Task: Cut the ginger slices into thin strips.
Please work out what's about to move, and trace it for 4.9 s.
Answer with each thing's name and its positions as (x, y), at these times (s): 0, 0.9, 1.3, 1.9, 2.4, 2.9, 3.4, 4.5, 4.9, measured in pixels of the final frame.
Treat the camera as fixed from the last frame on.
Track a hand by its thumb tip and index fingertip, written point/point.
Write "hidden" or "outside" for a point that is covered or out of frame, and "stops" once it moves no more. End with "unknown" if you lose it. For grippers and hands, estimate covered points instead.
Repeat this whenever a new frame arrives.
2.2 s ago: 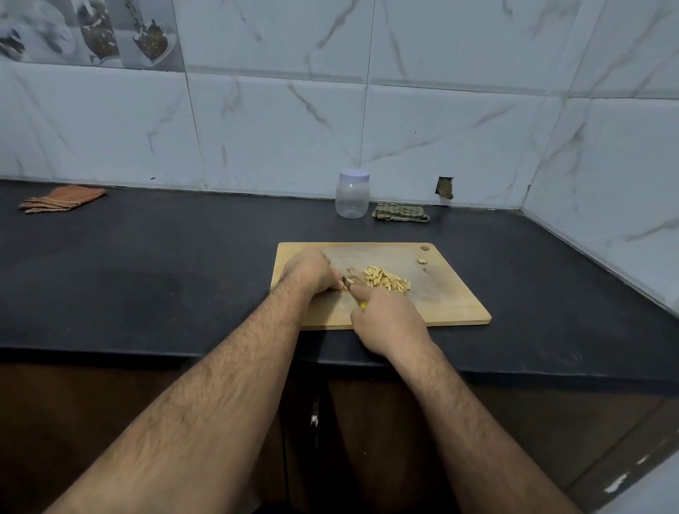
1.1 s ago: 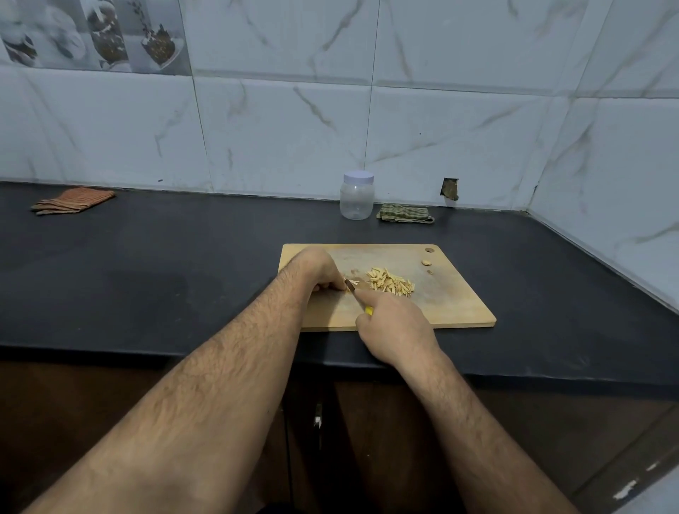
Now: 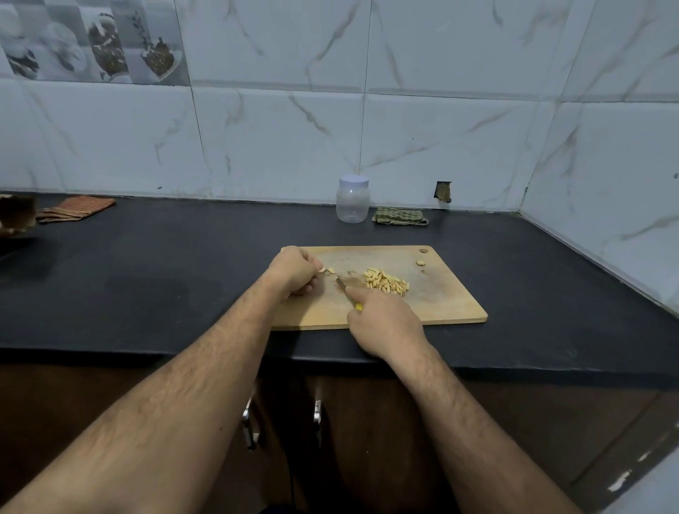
yellow-handled knife: (355, 303) (362, 285) (360, 286) (368, 296) (367, 302) (366, 297) (359, 294) (356, 297) (362, 307)
ginger slice: (324, 270) (327, 271) (333, 277) (343, 288) stops
left hand: (312, 271)/(320, 274) (325, 264)/(322, 267) (314, 257)/(316, 266) (338, 277)/(339, 286) (344, 287)/(337, 290) (346, 288)/(348, 287) stops
right hand: (359, 308)/(346, 281) (376, 298)/(356, 277) (374, 297)/(356, 275) (375, 303)/(354, 275) (371, 311)/(355, 279) (370, 305)/(355, 277) (368, 306)/(353, 279) (363, 310)/(352, 281) (371, 322)/(357, 299)

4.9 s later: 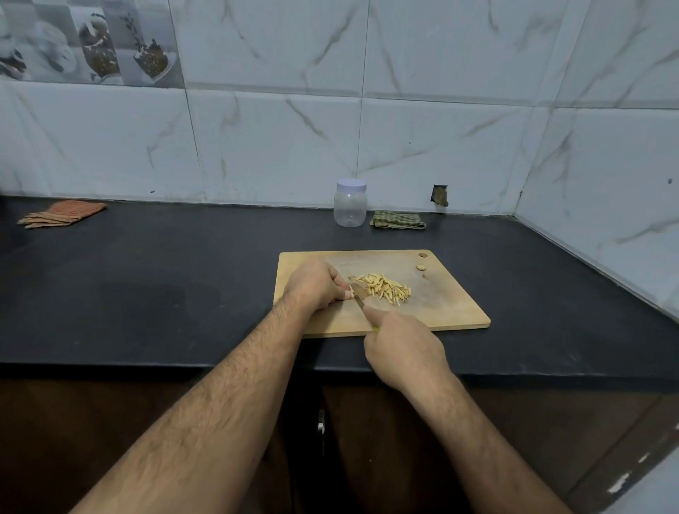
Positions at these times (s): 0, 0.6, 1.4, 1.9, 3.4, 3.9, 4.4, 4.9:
left hand: (350, 293)/(346, 294) (348, 293)/(346, 293) (349, 293)/(346, 294) (345, 292)/(345, 295) (346, 295)/(327, 299) (343, 295)/(328, 296) stops
right hand: (376, 330)/(361, 306) (367, 316)/(356, 286) (369, 316)/(355, 285) (372, 319)/(357, 286) (368, 323)/(353, 291) (365, 317)/(353, 285) (370, 323)/(352, 289) (373, 324)/(357, 289)

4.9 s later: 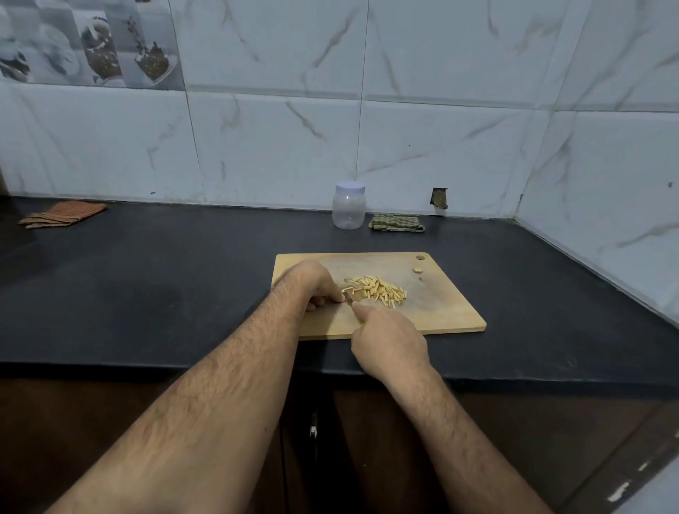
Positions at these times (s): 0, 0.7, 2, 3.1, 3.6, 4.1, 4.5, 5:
ginger slice: (329, 279) (329, 279) (348, 300) (346, 296) stops
left hand: (343, 297)/(327, 297) (333, 299)/(326, 299) (345, 293)/(344, 295) (343, 290)/(345, 293) (343, 291)/(345, 296) (342, 291)/(345, 296) (345, 294)/(332, 297) (344, 294)/(330, 296)
right hand: (367, 327)/(352, 291) (369, 324)/(355, 293) (370, 318)/(358, 292) (362, 320)/(351, 293) (360, 317)/(350, 285) (356, 316)/(344, 289) (367, 322)/(357, 291) (360, 317)/(352, 283)

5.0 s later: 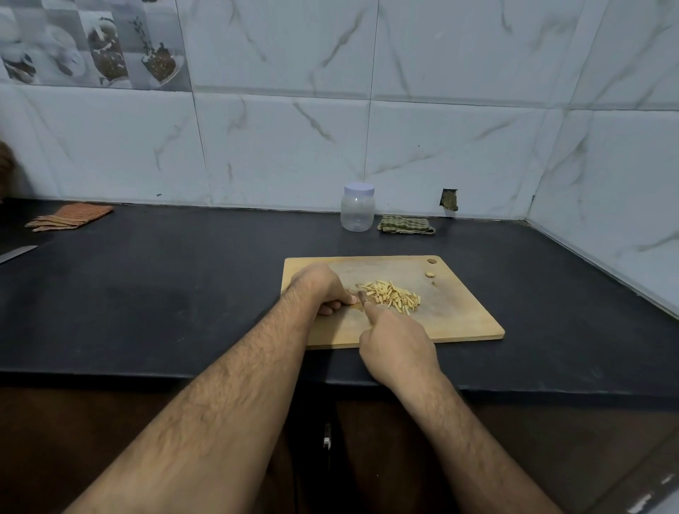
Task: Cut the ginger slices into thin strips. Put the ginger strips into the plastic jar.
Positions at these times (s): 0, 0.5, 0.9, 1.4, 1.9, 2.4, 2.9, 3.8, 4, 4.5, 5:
yellow-handled knife: (367, 311) (363, 312) (369, 317) (366, 316) (376, 320) (402, 313) (471, 309) (470, 308) (471, 307) hidden hidden
left hand: (356, 300)/(341, 302) (355, 301)/(341, 303) (354, 300)/(341, 303) (355, 299)/(342, 303) (342, 289)/(335, 300) (351, 284)/(336, 299) (359, 287)/(341, 299) (358, 287)/(344, 297) (358, 287)/(344, 297) (350, 267)/(345, 277) (355, 208)/(348, 208)
right hand: (374, 325)/(365, 290) (374, 326)/(360, 294) (376, 329)/(365, 294) (372, 328)/(361, 297) (385, 329)/(370, 304) (404, 319)/(389, 279) (468, 312)/(463, 305) (475, 308)/(477, 308) (476, 307)/(476, 305) (422, 273)/(423, 263) (379, 225)/(384, 219)

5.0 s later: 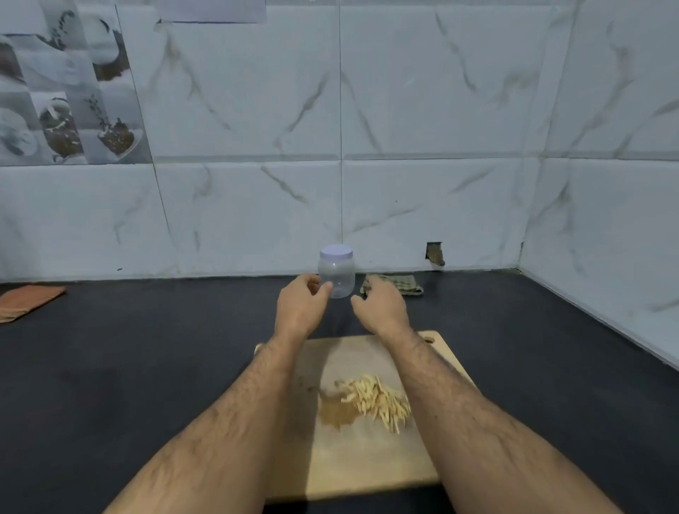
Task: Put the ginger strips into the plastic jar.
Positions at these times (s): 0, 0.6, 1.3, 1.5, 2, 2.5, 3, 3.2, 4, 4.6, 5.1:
clear plastic jar: (336, 276) (336, 274) (350, 304) (338, 349) (320, 403) (324, 401) (318, 402) (321, 383) (326, 388) (315, 390) (293, 382)
lavender jar lid: (336, 251) (336, 250) (351, 257) (340, 302) (324, 382) (321, 412) (306, 429) (301, 421) (261, 375) outside outside
left hand: (328, 283)/(322, 282) (342, 264)/(329, 265) (357, 254)/(326, 241) (362, 306)/(331, 251) (359, 368)/(330, 313) (324, 371)/(281, 321) (349, 372)/(321, 308) (350, 339)/(322, 315) (274, 334)/(264, 343) (250, 360)/(280, 367) (323, 394)/(266, 341)
right hand: (358, 299)/(364, 289) (332, 282)/(340, 276) (328, 300)/(360, 267) (314, 351)/(344, 299) (287, 417)/(332, 353) (286, 420)/(348, 347) (280, 422)/(338, 349) (273, 420)/(343, 344) (290, 409)/(356, 345) (274, 416)/(343, 344) (355, 349)/(359, 344)

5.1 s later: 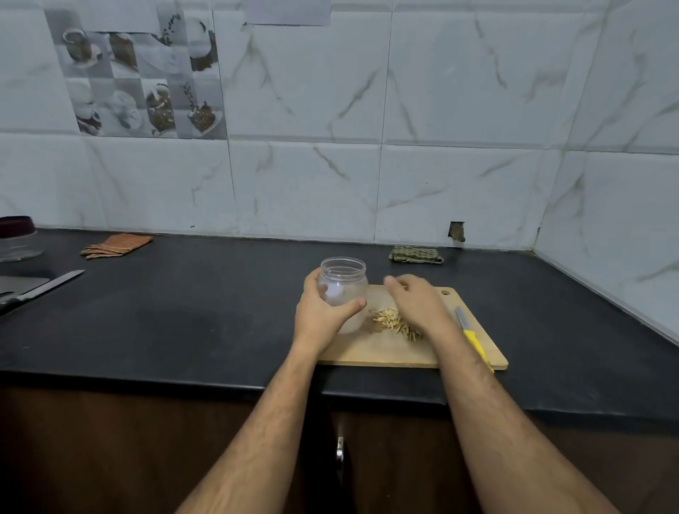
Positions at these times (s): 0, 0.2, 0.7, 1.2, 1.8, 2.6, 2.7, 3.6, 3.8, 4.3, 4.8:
bunch of thin ginger strips: (397, 322) (397, 322) (385, 319) (395, 319) (365, 252) hidden hidden hidden hidden (342, 318) (348, 321)
left hand: (365, 301)/(324, 268) (363, 302)/(323, 274) (365, 309)/(327, 275) (373, 313)/(330, 268) (376, 315)/(331, 267) (374, 313)/(327, 268) (366, 309)/(317, 271) (365, 310)/(317, 271) (365, 310)/(317, 271) (367, 312)/(319, 271) (371, 314)/(326, 268)
right hand: (388, 277)/(390, 280) (407, 300)/(420, 303) (388, 318)/(397, 320) (397, 308)/(394, 308) (367, 251)/(364, 246) (370, 258)/(361, 259) (381, 253)/(375, 254) (426, 324)/(418, 326) (417, 316)/(414, 327) (391, 324)/(396, 327) (399, 322)/(401, 324)

